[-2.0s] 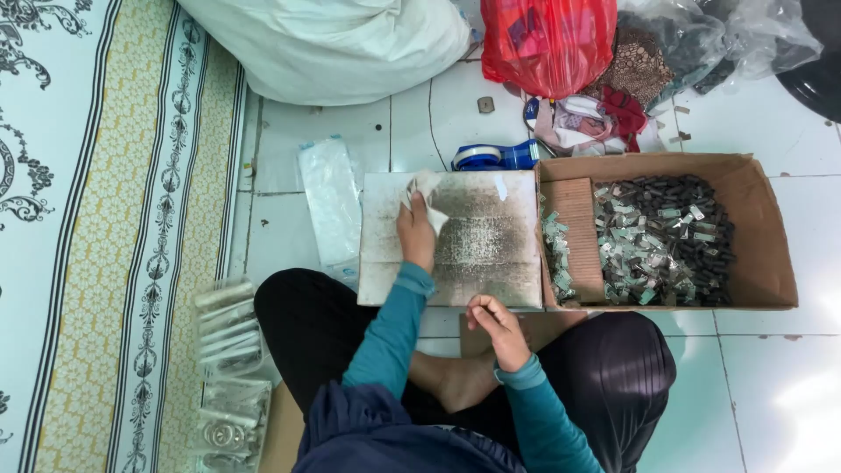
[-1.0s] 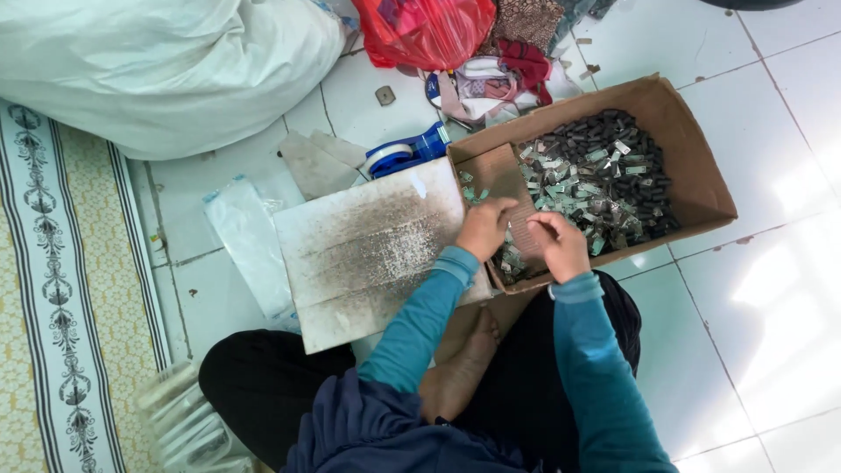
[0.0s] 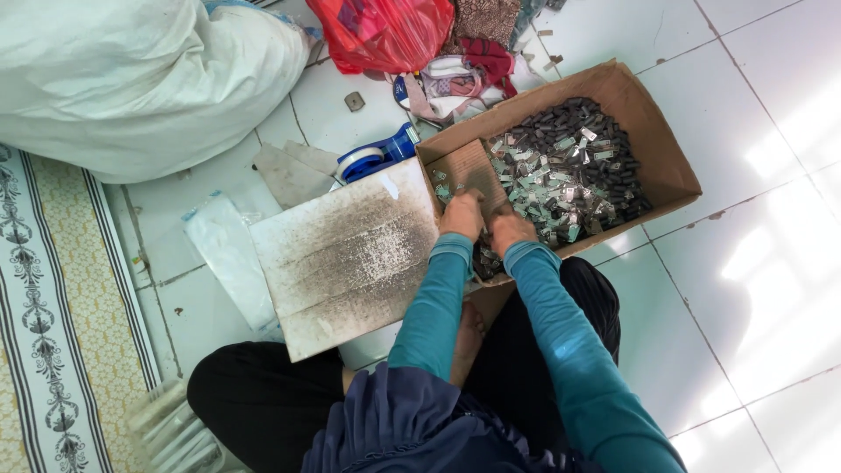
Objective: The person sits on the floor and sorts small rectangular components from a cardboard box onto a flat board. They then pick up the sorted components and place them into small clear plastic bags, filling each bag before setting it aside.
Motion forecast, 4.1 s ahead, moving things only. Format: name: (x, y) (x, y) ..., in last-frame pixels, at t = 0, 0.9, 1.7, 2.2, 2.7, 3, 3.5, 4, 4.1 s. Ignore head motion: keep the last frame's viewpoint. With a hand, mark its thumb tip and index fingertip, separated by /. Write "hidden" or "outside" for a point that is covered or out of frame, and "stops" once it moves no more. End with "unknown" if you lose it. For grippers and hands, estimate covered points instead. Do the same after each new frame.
small rectangular metal component: hidden (435, 224) (377, 244) stops
left hand: (476, 215)/(480, 200) (431, 230)/(434, 214) (485, 226)/(491, 223) (480, 212)/(484, 202) (487, 209)/(489, 204) stops
right hand: (495, 243)/(499, 233) (437, 224)/(432, 218) (496, 225)/(496, 215) (497, 211)/(496, 205) (493, 216)/(494, 180) (489, 214)/(489, 183) (481, 218)/(485, 191) (494, 208)/(489, 199) (492, 207)/(490, 199)

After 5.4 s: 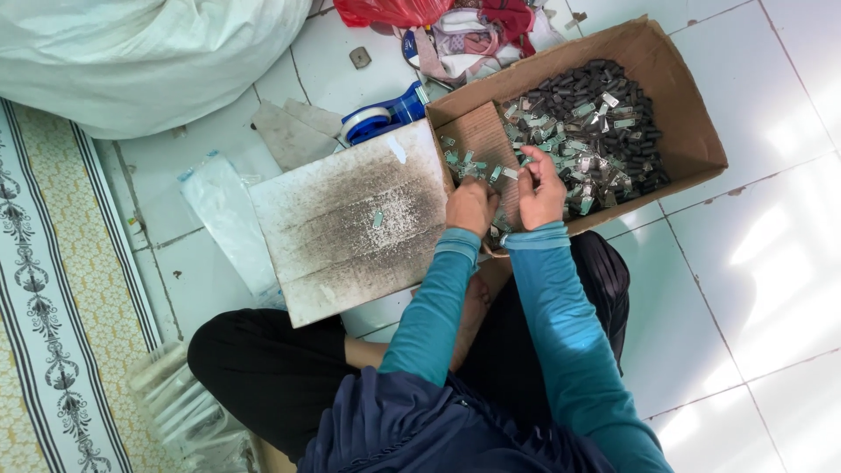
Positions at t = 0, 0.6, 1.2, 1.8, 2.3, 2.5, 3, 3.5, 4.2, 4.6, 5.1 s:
left hand: (497, 198)/(490, 197) (465, 166)/(485, 165) (453, 164)/(474, 160) stops
right hand: (521, 172)/(521, 150) (510, 172)/(507, 160) (502, 196)/(506, 196) (510, 162)/(504, 156) (498, 186)/(504, 173) (501, 182)/(510, 181) (509, 162)/(506, 154) (511, 157)/(508, 147) (497, 157)/(503, 156) (495, 159)/(487, 155) (500, 198)/(506, 188)

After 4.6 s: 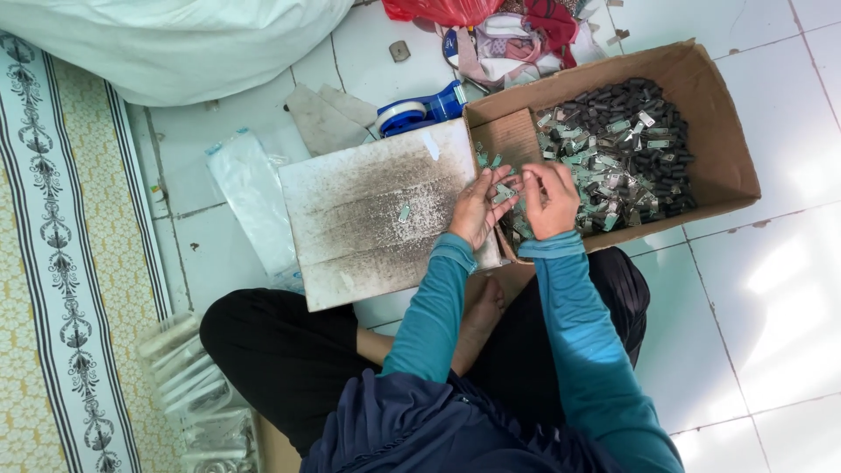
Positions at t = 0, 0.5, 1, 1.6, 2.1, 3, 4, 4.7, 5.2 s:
handful of small metal components: (502, 193) (502, 194) (495, 203) (422, 217) (407, 230) stops
left hand: (486, 169)/(507, 165) (485, 168)/(507, 165) (467, 192)/(488, 179) (397, 215)/(415, 193) (540, 183)/(539, 185) (514, 176)/(538, 184) (509, 177)/(528, 182) stops
right hand: (532, 169)/(525, 164) (523, 208)/(531, 198) (526, 196)/(525, 187) (467, 213)/(455, 203) (539, 222)/(536, 208) (534, 198)/(539, 193) (559, 194)/(555, 181) (530, 223)/(537, 214) (556, 185)/(562, 183)

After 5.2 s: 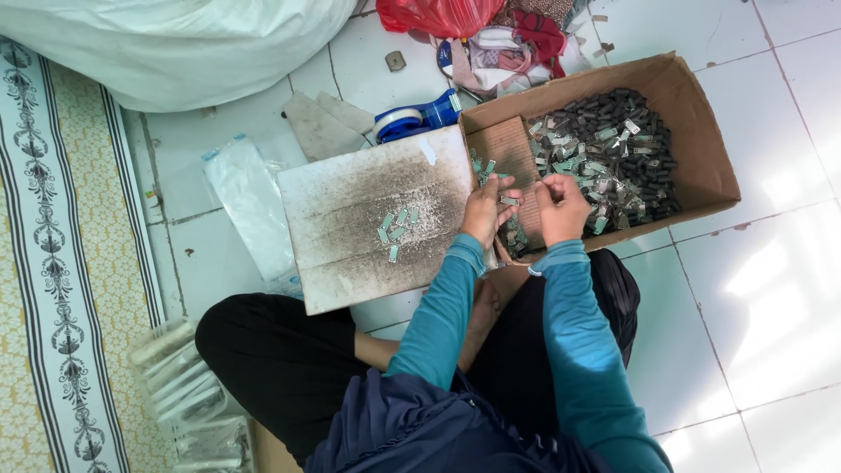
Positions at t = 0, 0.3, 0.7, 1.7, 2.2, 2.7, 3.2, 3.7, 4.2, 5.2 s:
handful of small metal components: (507, 200) (506, 199) (505, 198) (506, 198) (507, 198) (453, 217) (420, 220) (391, 232) hidden hidden
left hand: (491, 174)/(512, 177) (492, 173)/(514, 177) (492, 174)/(513, 177) (489, 174)/(514, 177) (490, 175)/(513, 177) (425, 206)/(449, 195) (389, 212)/(413, 198) (519, 183)/(519, 187) (511, 178)/(509, 185) (493, 179)/(511, 179)
right hand: (538, 183)/(543, 181) (542, 184)/(540, 180) (522, 216)/(522, 201) (511, 215)/(517, 198) (534, 184)/(532, 178) (464, 211)/(457, 201) (467, 206)/(459, 197) (513, 221)/(513, 216) (521, 206)/(520, 204) (518, 211)/(518, 203)

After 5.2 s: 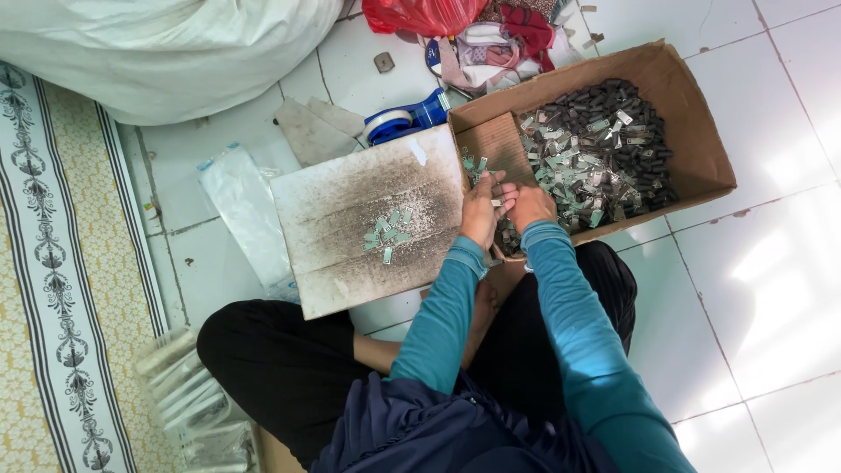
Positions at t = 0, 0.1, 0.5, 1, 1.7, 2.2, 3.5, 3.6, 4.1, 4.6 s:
right hand: (513, 204)/(513, 196) (518, 200)/(517, 195) (527, 184)/(527, 176) (525, 184)/(526, 169) (513, 201)/(513, 188) (519, 185)/(524, 180) (510, 213)/(514, 213) (512, 204)/(518, 206) (510, 208)/(510, 199) (540, 205)/(540, 182)

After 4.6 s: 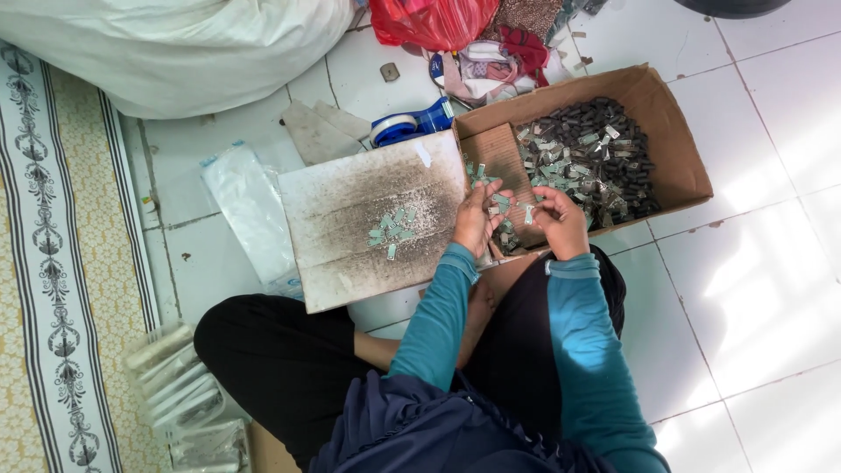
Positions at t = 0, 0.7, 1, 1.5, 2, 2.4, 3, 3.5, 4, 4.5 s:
handful of small metal components: (498, 204) (476, 215) (400, 215) (389, 226) hidden hidden hidden hidden hidden hidden
left hand: (477, 182)/(498, 178) (443, 198)/(468, 189) (372, 199)/(388, 187) (509, 181)/(521, 188) (495, 180)/(494, 181) (493, 180)/(493, 183) (483, 184)/(500, 181) (475, 185)/(494, 179) stops
right hand: (533, 211)/(533, 190) (499, 216)/(497, 198) (423, 217)/(416, 203) (520, 206)/(517, 194) (505, 226)/(508, 221) (512, 200)/(513, 197) (507, 200)/(510, 185) (499, 233)/(505, 228) (525, 194)/(524, 190) (505, 189)/(504, 182)

